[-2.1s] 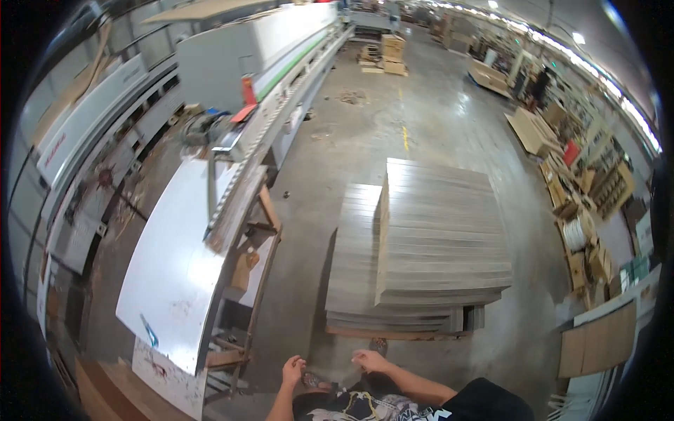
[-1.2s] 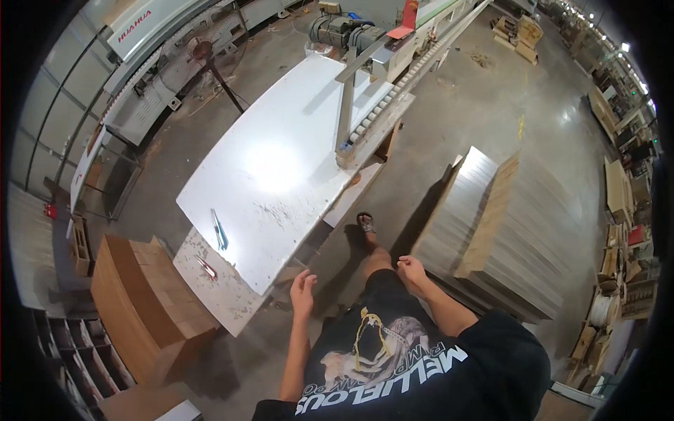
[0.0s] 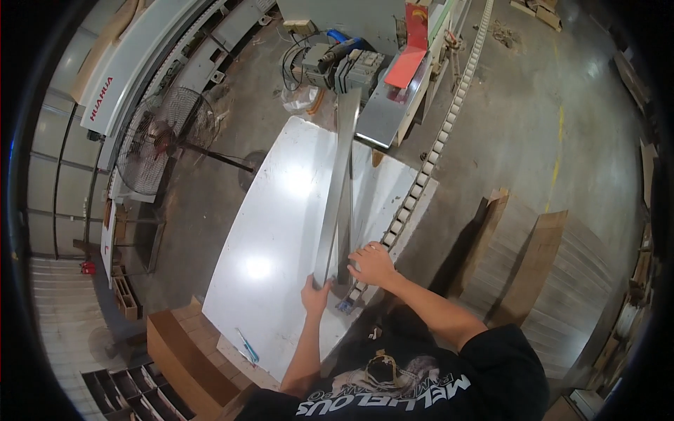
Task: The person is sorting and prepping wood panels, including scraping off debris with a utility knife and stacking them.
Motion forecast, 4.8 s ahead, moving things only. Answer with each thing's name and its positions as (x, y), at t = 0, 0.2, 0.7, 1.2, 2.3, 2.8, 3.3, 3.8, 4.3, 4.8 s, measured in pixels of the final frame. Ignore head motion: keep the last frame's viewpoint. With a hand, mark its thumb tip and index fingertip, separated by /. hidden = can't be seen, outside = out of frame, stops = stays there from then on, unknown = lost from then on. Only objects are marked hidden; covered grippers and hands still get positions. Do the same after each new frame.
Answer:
long gray wood strip: (337, 184) (328, 189) (329, 201) (325, 259) (321, 279) (312, 284) (301, 310) (307, 298) (302, 314) (297, 336)
left hand: (333, 279)/(319, 274) (333, 274)/(321, 272) (361, 254)/(345, 247) (317, 306)/(306, 295) (317, 311)/(304, 302) (300, 344)/(284, 338) (285, 355)/(278, 362) (294, 345)/(285, 349) (294, 353)/(285, 357) (345, 418)/(336, 417)
right hand: (351, 267)/(353, 258) (353, 265)/(355, 257) (344, 279)/(345, 264) (382, 317)/(386, 307) (322, 298)/(316, 290) (338, 245)/(333, 243) (352, 216)/(356, 185) (365, 203)/(367, 178) (364, 213)/(367, 185) (313, 317)/(292, 310)

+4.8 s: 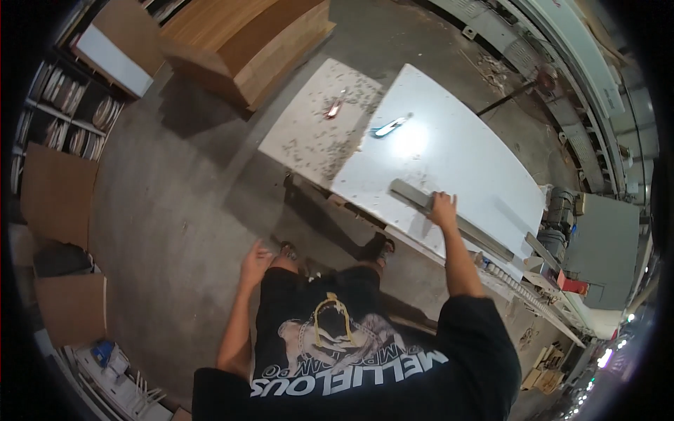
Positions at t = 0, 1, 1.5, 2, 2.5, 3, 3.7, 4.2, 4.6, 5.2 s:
long gray wood strip: (455, 219) (452, 195) (452, 195) (452, 195) (452, 195) (452, 195) hidden hidden hidden hidden
blue utility knife: (391, 126) (391, 126) (391, 126) (391, 126) (391, 126) (344, 171) (425, 27) outside outside outside
left hand: (268, 256)/(259, 242) (205, 94)/(209, 91) (277, 3)/(279, 3) outside outside outside outside outside outside outside
right hand: (428, 215)/(435, 194) (263, 77)/(274, 73) (320, 54)/(327, 57) (377, 59)/(383, 67) (346, 107)/(347, 121) (337, 180)/(337, 192) (415, 29)/(414, 31) outside outside outside

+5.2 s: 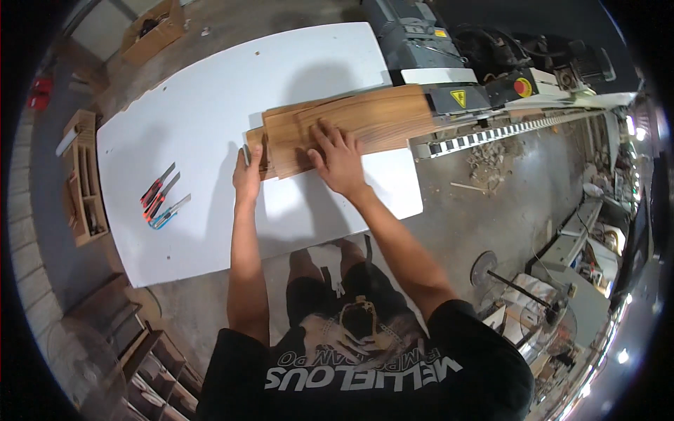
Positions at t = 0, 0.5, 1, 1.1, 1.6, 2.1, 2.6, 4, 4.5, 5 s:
blue utility knife: (168, 214) (168, 214) (168, 214) (168, 214) (168, 214) (168, 214) (168, 214) (168, 214) (163, 223) (203, 244)
bundle of short brown wood panels: (332, 128) (327, 132) (323, 167) (325, 184) (318, 235) (319, 226) stops
left hand: (258, 146)/(244, 152) (287, 145)/(258, 138) (279, 182)/(265, 178) (279, 204)/(265, 197) (288, 278)/(270, 262) (293, 275)/(252, 249) (263, 297)/(247, 259) (287, 281)/(249, 253) (189, 220)/(174, 211) (209, 245)/(205, 242)
right hand: (316, 151)/(323, 128) (399, 133)/(400, 126) (380, 169)/(382, 160) (379, 179)/(382, 169) (356, 208)/(355, 177) (371, 216)/(359, 167) (371, 225)/(367, 161) (294, 280)/(260, 238) (302, 270)/(277, 239) (304, 264)/(278, 228)

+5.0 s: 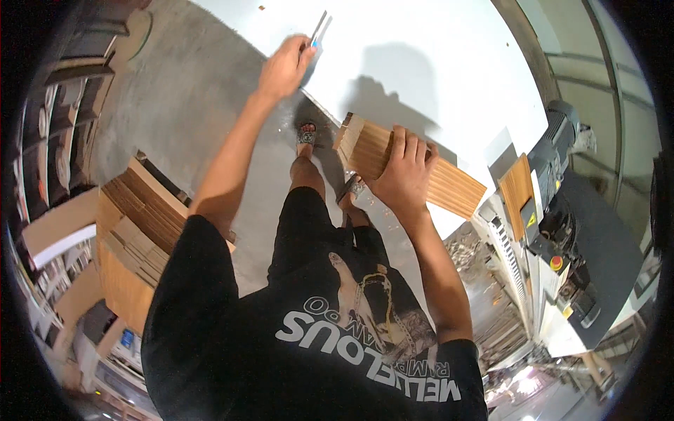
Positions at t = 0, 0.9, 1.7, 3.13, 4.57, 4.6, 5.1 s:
blue utility knife: (313, 42) (340, 170) (346, 153) (359, 197) (342, 172) (344, 175) (341, 189)
bundle of short brown wood panels: (411, 166) (394, 184) (400, 179) (388, 183) (390, 181) (389, 181) (385, 179)
left hand: (314, 50)/(308, 44) (332, 153)/(353, 141) (342, 152)/(349, 147) (357, 203)/(363, 184) (345, 173)/(350, 153) (346, 180)/(352, 159) (357, 182)/(362, 183)
right hand: (366, 169)/(401, 126) (385, 204)/(386, 160) (393, 198)/(392, 154) (389, 206)/(394, 154) (396, 208)/(402, 156) (393, 211)/(404, 156) (394, 209)/(399, 153)

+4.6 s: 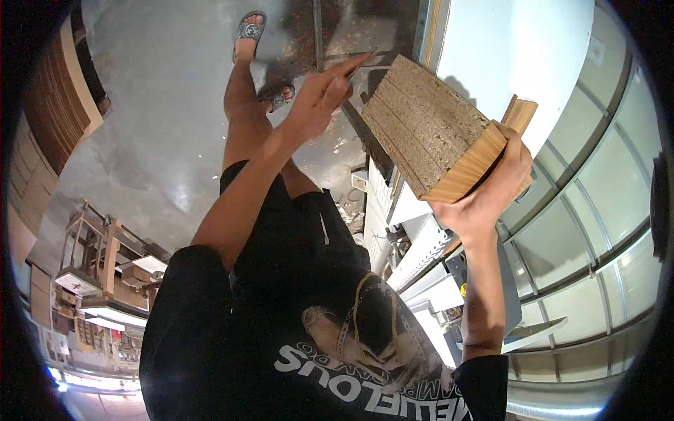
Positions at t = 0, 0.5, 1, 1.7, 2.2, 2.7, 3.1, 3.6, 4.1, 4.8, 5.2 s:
blue utility knife: (353, 74) (333, 92) (324, 114) (350, 125) (356, 116) (359, 114) (360, 102) (367, 104) (371, 101) (376, 95) (380, 89)
bundle of short brown wood panels: (448, 137) (445, 130) (442, 126) (446, 124) stops
left hand: (349, 82)/(365, 62) (362, 97)/(362, 102) (317, 114)/(327, 95) (339, 142)/(355, 109) (347, 132)/(363, 98) (353, 125)/(372, 93) (354, 114)/(370, 86) (361, 113)/(378, 85) (369, 110)/(382, 78) (367, 106)/(383, 75) (372, 99)/(388, 68)
right hand: (426, 182)/(494, 126) (425, 179)/(505, 121) (424, 170)/(505, 120) (433, 170)/(515, 124) (433, 168)/(512, 121) (433, 167)/(512, 120) (434, 167)/(510, 122) (434, 168)/(513, 124) stops

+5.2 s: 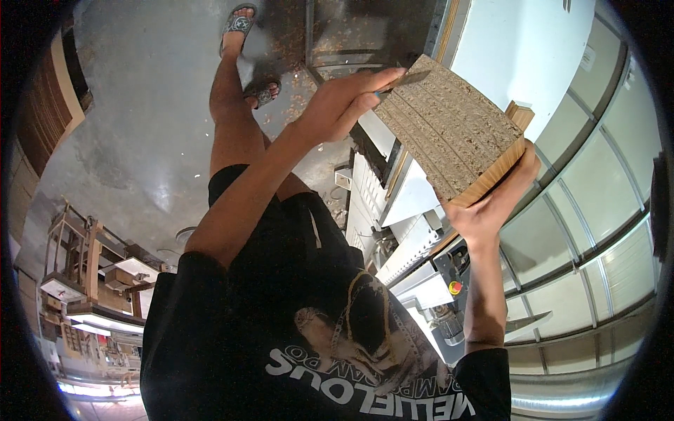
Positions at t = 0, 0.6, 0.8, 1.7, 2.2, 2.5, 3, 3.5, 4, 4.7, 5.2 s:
blue utility knife: (383, 91) (395, 71) (398, 61) (350, 109) (356, 117) (359, 117) (370, 109) (307, 41) (184, 2) hidden hidden
bundle of short brown wood panels: (453, 133) (451, 137) (453, 133) (449, 143) (454, 132) (457, 131) (455, 132) (462, 141) (438, 141) hidden hidden
left hand: (377, 101)/(392, 69) (389, 83)/(407, 55) (397, 73)/(413, 49) (346, 113)/(362, 98) (351, 131)/(367, 96) (352, 128)/(373, 96) (365, 116)/(383, 90) (313, 50)/(314, 20) outside unknown
right hand: (439, 174)/(519, 136) (443, 174)/(518, 133) (445, 173)/(518, 134) (427, 183)/(493, 140) (437, 182)/(513, 134) (443, 187)/(518, 138) (439, 180)/(522, 138) (436, 170)/(505, 128) (452, 190)/(496, 151) unknown

